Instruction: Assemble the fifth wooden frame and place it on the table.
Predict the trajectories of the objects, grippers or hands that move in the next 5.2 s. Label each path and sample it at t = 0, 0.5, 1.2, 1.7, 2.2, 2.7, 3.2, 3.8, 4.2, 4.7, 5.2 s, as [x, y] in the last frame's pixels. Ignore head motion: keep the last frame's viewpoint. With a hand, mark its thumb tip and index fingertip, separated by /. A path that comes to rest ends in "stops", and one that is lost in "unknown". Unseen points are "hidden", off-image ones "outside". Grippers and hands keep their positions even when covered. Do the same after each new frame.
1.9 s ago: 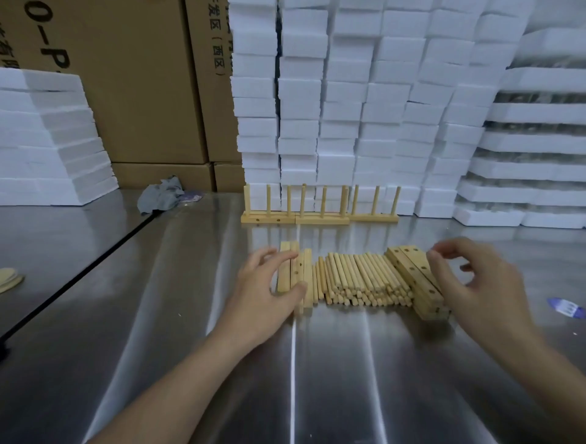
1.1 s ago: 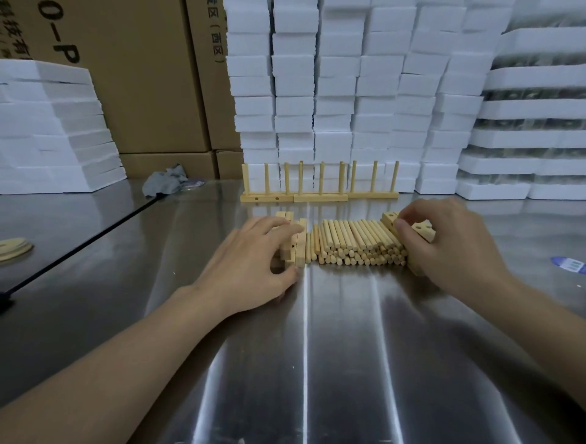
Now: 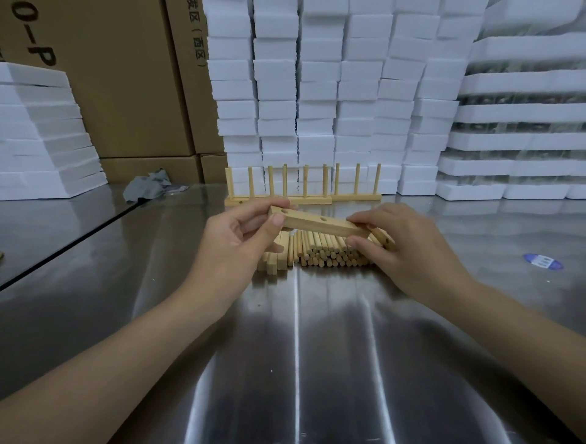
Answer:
wooden base bar with three holes: [320, 223] [333, 276] [333, 280] [340, 280] [347, 275] [347, 272] [338, 268] stops
round wooden dowel: [291, 250] [291, 250] hidden hidden [288, 278] [311, 308] [298, 246] [300, 245] [304, 241] [308, 243] [330, 235]
left hand: [277, 220]/[285, 204] [297, 277]/[300, 267] [316, 266]/[300, 258] [289, 261]/[302, 260] [276, 283]/[301, 278] [332, 314]/[336, 311] [299, 228]/[305, 220] [288, 226]/[296, 222] [284, 224]/[291, 220] [295, 231]/[299, 217] [307, 256]/[310, 244]
right hand: [351, 238]/[348, 220] [363, 282]/[359, 270] [355, 263]/[360, 265] [351, 284]/[342, 274] [359, 274]/[353, 265] [357, 271]/[352, 261] [347, 269]/[353, 257] [345, 260]/[355, 254] [312, 276]/[314, 270] [311, 280]/[322, 290] [324, 248]/[327, 250]

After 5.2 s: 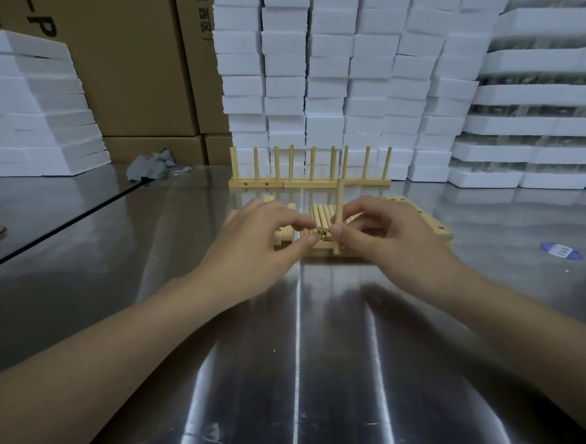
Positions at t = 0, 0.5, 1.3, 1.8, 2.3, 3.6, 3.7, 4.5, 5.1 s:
wooden base bar with three holes: [342, 249] [346, 258] [359, 284] [358, 285] [360, 294] [359, 292] [359, 290] [362, 290] [350, 288]
round wooden dowel: [339, 216] [353, 216] [322, 245] [323, 247] [324, 249] [324, 250] [323, 250] [321, 249] [306, 252]
left hand: [314, 236]/[317, 224] [325, 270]/[313, 249] [324, 284]/[317, 273] [323, 285]/[315, 276] [325, 287]/[318, 276] [334, 292]/[316, 279] [335, 291]/[318, 277] [284, 237]/[302, 225] [290, 235]/[301, 222]
right hand: [332, 228]/[336, 230] [350, 215]/[351, 224] [319, 250]/[322, 256] [313, 247]/[311, 241] [315, 238]/[329, 235] [308, 249]/[316, 241] [310, 254]/[313, 243] [322, 215]/[326, 224] [341, 215]/[340, 224]

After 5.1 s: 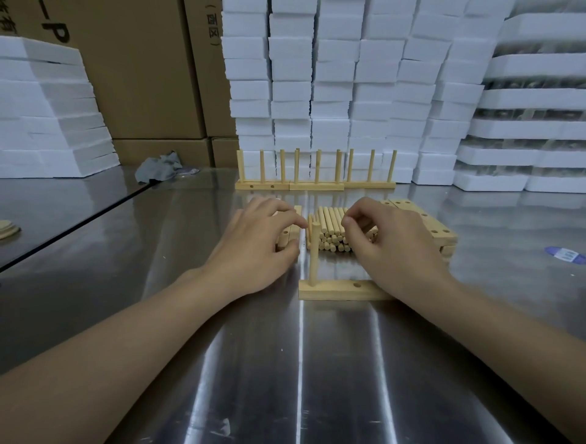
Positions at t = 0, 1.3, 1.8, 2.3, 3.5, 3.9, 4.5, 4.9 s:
round wooden dowel: hidden hidden hidden [296, 268] [320, 222] stops
left hand: [296, 238]/[307, 224] [309, 247]/[311, 241] [303, 254]/[314, 260] [306, 270]/[320, 262] [293, 196]/[303, 193] [296, 194]/[309, 192] [300, 200]/[311, 195] [303, 199]/[310, 200]
right hand: [346, 218]/[345, 227] [363, 207]/[357, 216] [363, 208]/[358, 218] [362, 210]/[359, 222] [323, 251]/[327, 252] [321, 255]/[345, 266] [323, 267]/[342, 266] [326, 237]/[331, 254]

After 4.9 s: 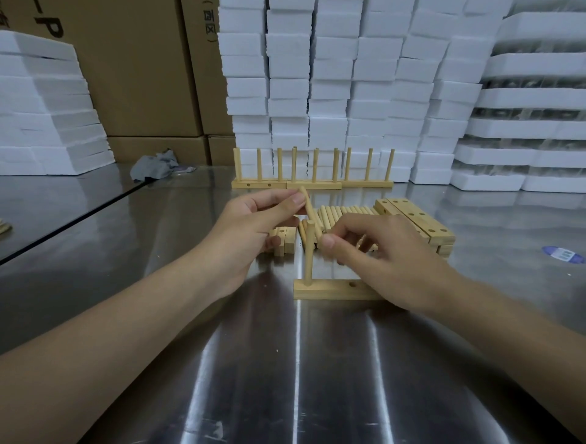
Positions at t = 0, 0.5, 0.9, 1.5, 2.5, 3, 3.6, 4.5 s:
wooden base bar with three holes: [352, 289] [352, 289] [355, 294] [344, 283] [344, 284] [344, 284] [338, 258] [286, 190]
round wooden dowel: [309, 254] [309, 254] [309, 253] [304, 251] hidden hidden [305, 219] [260, 153]
round wooden dowel: [314, 221] [347, 238] [357, 251] [347, 246] [347, 246] [349, 243] [348, 222] [294, 156]
left hand: [299, 197]/[306, 198] [317, 204]/[330, 201] [318, 208]/[335, 216] [312, 205]/[330, 230] [326, 241]/[342, 221] [326, 248]/[339, 233] [227, 190]/[243, 169] [264, 184]/[268, 182]
right hand: [322, 236]/[327, 253] [339, 248]/[352, 255] [353, 263]/[352, 264] [347, 261]/[340, 261] [334, 242]/[340, 252] [336, 244]/[344, 259] [327, 236]/[345, 247] [282, 170]/[295, 175]

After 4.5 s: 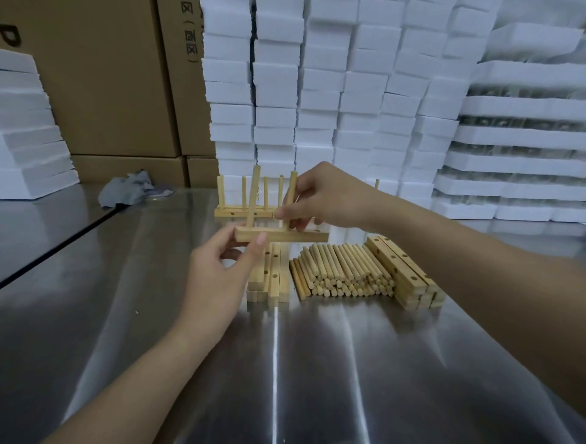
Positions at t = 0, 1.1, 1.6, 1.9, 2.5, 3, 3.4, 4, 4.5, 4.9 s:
wooden base bar with three holes: [281, 235] [258, 236] [259, 241] [239, 266] [243, 275] [246, 278] [257, 282] [267, 303] [262, 297] [274, 313]
round wooden dowel: [253, 196] [227, 201] [233, 190] [247, 197] [273, 210] [277, 212] [287, 215] [317, 244] [303, 239] [327, 250]
round wooden dowel: [289, 200] [261, 203] [270, 205] [264, 224] [286, 245] [289, 249] [301, 252] [323, 295] [313, 283] [330, 309]
round wooden dowel: [342, 263] [340, 259] [344, 242] [322, 287] [296, 327] [302, 329] [314, 351] [320, 381] [321, 369] [330, 390]
left hand: [260, 234]/[263, 229] [230, 226]/[242, 240] [216, 217]/[237, 230] [204, 216]/[244, 218] [221, 216]/[256, 221] [223, 219]/[259, 225] [234, 224]/[269, 230] [252, 234]/[289, 252] [243, 231]/[280, 249] [264, 235]/[297, 254]
right hand: [276, 214]/[289, 217] [333, 259]/[331, 242] [365, 220]/[367, 229] [350, 276]/[341, 265] [321, 314]/[313, 298] [316, 329]/[303, 314] [298, 342]/[305, 367] [285, 374]/[303, 406] [294, 355]/[324, 389] [289, 371]/[328, 426]

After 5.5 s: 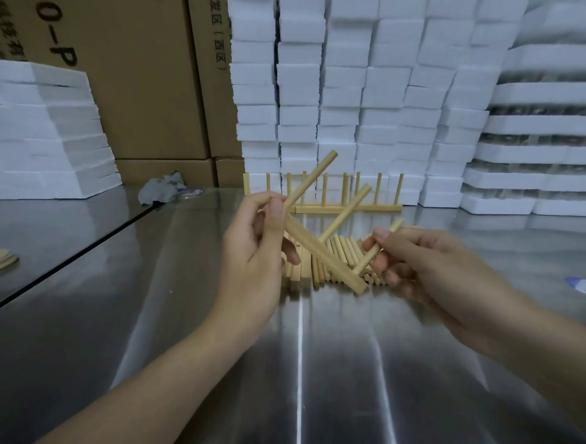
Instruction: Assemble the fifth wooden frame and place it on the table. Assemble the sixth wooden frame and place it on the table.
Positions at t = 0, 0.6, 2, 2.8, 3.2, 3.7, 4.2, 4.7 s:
wooden base bar with three holes: [320, 252] [394, 212] [382, 212] stops
round wooden dowel: [310, 179] [374, 190] [362, 192] stops
round wooden dowel: [345, 213] [398, 191] [383, 192] stops
round wooden dowel: [378, 247] [425, 193] [404, 192] stops
wooden base bar with three holes: [280, 249] [280, 249] [281, 247] [296, 222] [340, 253] [367, 313] [374, 323] [374, 324]
round wooden dowel: [315, 269] [315, 269] [315, 269] [315, 269] [315, 269] [315, 269] [315, 269] [313, 288]
left hand: [278, 202]/[295, 204] [234, 219]/[258, 223] [294, 248]/[278, 247] [250, 227]/[275, 232] [287, 232]/[311, 246] [293, 247]/[309, 261] [319, 280]/[322, 277] [305, 281]/[329, 283]
right hand: [376, 229]/[362, 251] [423, 188]/[420, 200] [412, 167]/[410, 177] [351, 275]/[346, 238] [363, 262]/[362, 228] [379, 317]/[379, 303] [385, 328]/[384, 312] [385, 330]/[384, 315]

